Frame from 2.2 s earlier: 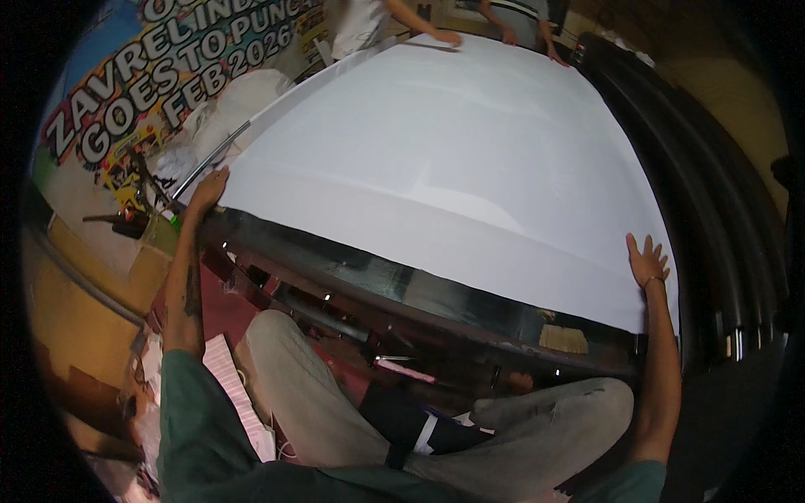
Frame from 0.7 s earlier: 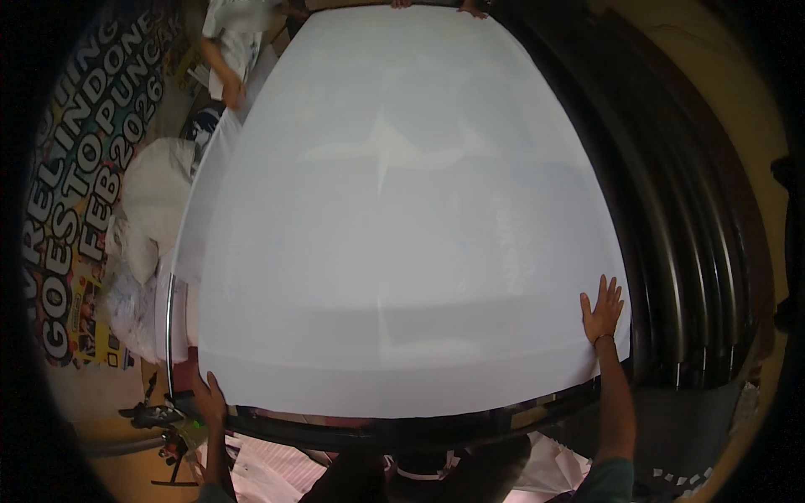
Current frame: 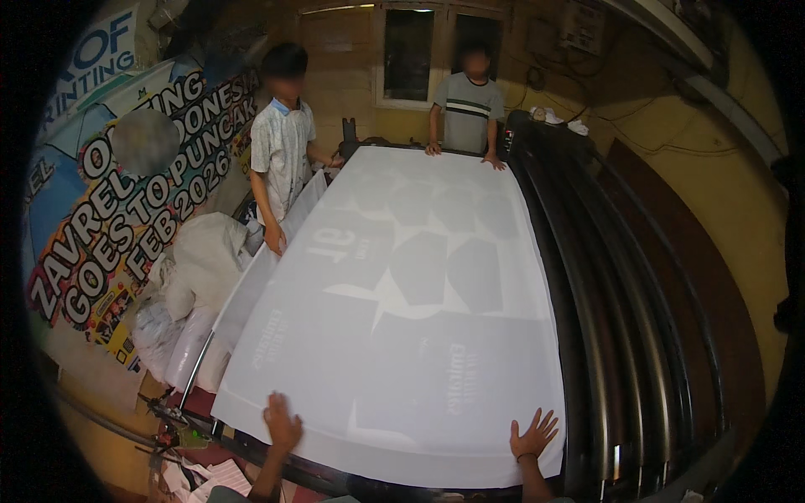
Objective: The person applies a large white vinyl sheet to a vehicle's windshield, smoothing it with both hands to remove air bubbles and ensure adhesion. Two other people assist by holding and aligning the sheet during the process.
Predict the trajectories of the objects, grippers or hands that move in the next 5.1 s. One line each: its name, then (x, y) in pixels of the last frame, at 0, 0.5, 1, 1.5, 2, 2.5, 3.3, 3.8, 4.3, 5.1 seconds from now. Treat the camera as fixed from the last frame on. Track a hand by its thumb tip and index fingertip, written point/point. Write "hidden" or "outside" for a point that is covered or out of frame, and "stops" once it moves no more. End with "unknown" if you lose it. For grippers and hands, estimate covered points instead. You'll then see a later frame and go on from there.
large white sheet: (413, 277) (412, 281) (412, 288) (424, 292) (429, 292) (433, 300) (427, 296) (441, 293) (493, 304) (505, 310)
left hand: (295, 420)/(279, 399) (349, 416)/(338, 394) stops

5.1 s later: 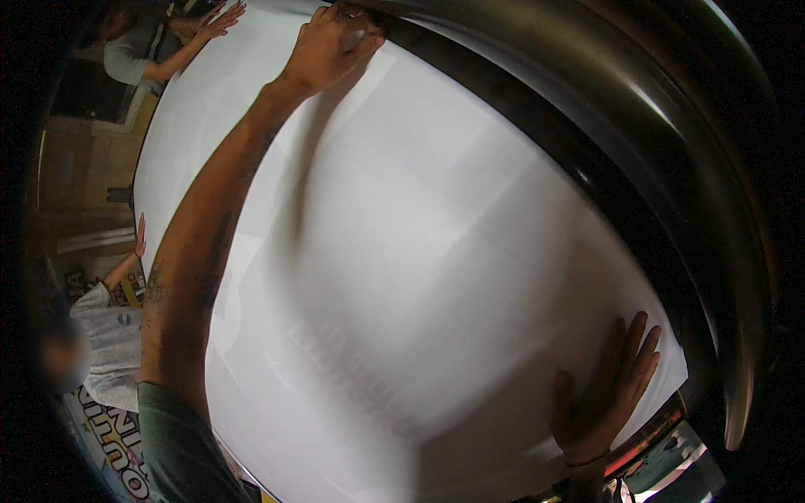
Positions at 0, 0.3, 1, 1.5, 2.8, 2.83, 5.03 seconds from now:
large white sheet: (283, 201) (272, 200) (290, 203) (304, 205) (377, 244) (376, 244) (264, 251)
left hand: (377, 42)/(373, 28) (372, 35)/(365, 24) (429, 57)/(421, 52) (428, 58)/(437, 53) (516, 123)/(502, 91) (516, 124)/(501, 94) (571, 129)/(546, 68)
right hand: (560, 375)/(619, 322) (574, 380)/(625, 323) (569, 376)/(625, 326) (652, 343)/(673, 322) (677, 355)/(696, 345) (678, 357)/(693, 351) unknown

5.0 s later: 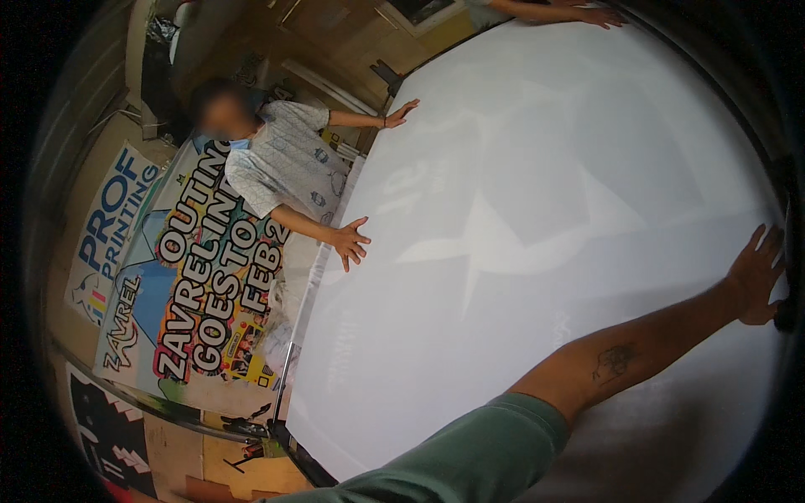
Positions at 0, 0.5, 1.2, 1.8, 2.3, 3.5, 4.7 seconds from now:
large white sheet: (528, 220) (528, 230) (559, 230) (575, 230) (579, 233) (563, 244) (571, 239)
left hand: (776, 308)/(784, 254) (772, 308)/(783, 256) (772, 294)/(776, 239) (775, 292)/(779, 235) (768, 292)/(772, 235) (748, 326)/(759, 253) (671, 142)/(649, 107)

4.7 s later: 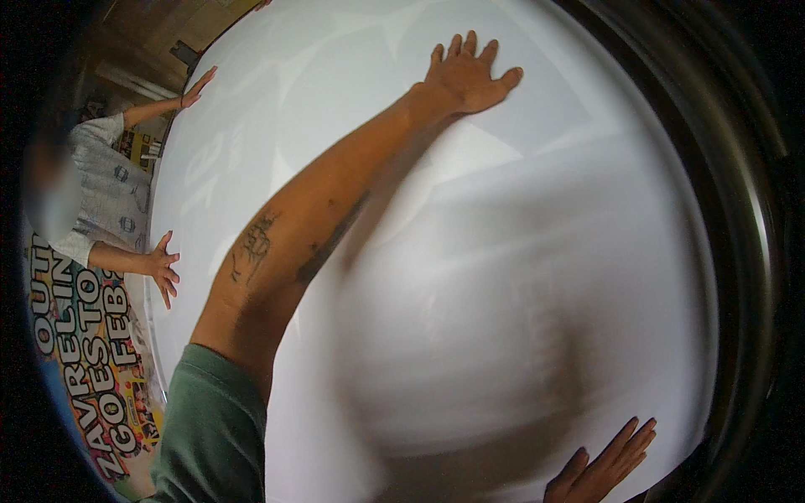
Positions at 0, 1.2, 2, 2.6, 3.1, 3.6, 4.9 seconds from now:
large white sheet: (390, 201) (390, 185) (362, 188) (372, 170) (382, 203) (398, 277) (398, 366)
left hand: (517, 69)/(488, 36) (562, 172)/(537, 77) (526, 176)/(490, 105) unknown
right hand: (578, 448)/(633, 419) (568, 464)/(633, 438) (585, 421)/(644, 391) (606, 381)/(660, 350) (580, 420)/(632, 388) (562, 480)/(611, 458) (532, 495)/(573, 480)

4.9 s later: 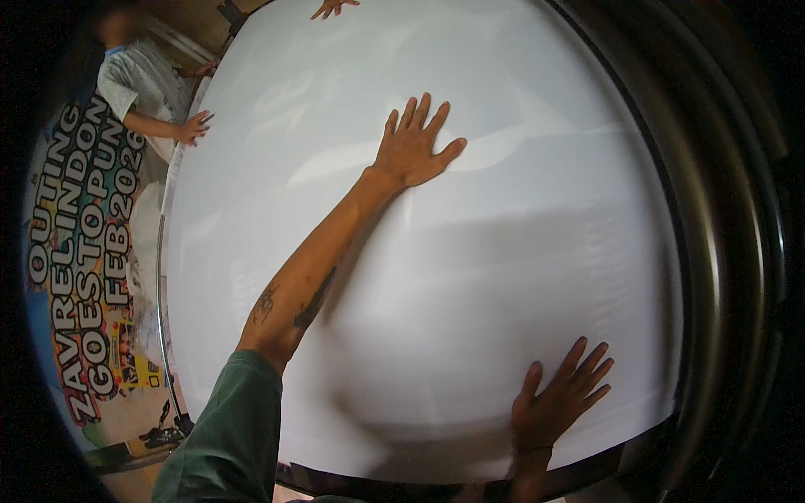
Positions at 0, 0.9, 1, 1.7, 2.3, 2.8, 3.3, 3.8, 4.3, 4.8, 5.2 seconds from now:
large white sheet: (409, 195) (328, 231) (327, 231) (343, 236) (355, 209) (321, 204) (314, 201) (327, 213) (325, 205) (314, 191) (321, 192)
right hand: (544, 365)/(586, 341) (533, 371)/(574, 345) (535, 370)/(576, 345) (529, 367)/(574, 339) (513, 360)/(569, 355) (523, 380)/(569, 371) (542, 374)/(585, 362) (521, 379)/(567, 370) (511, 378)/(560, 369) unknown

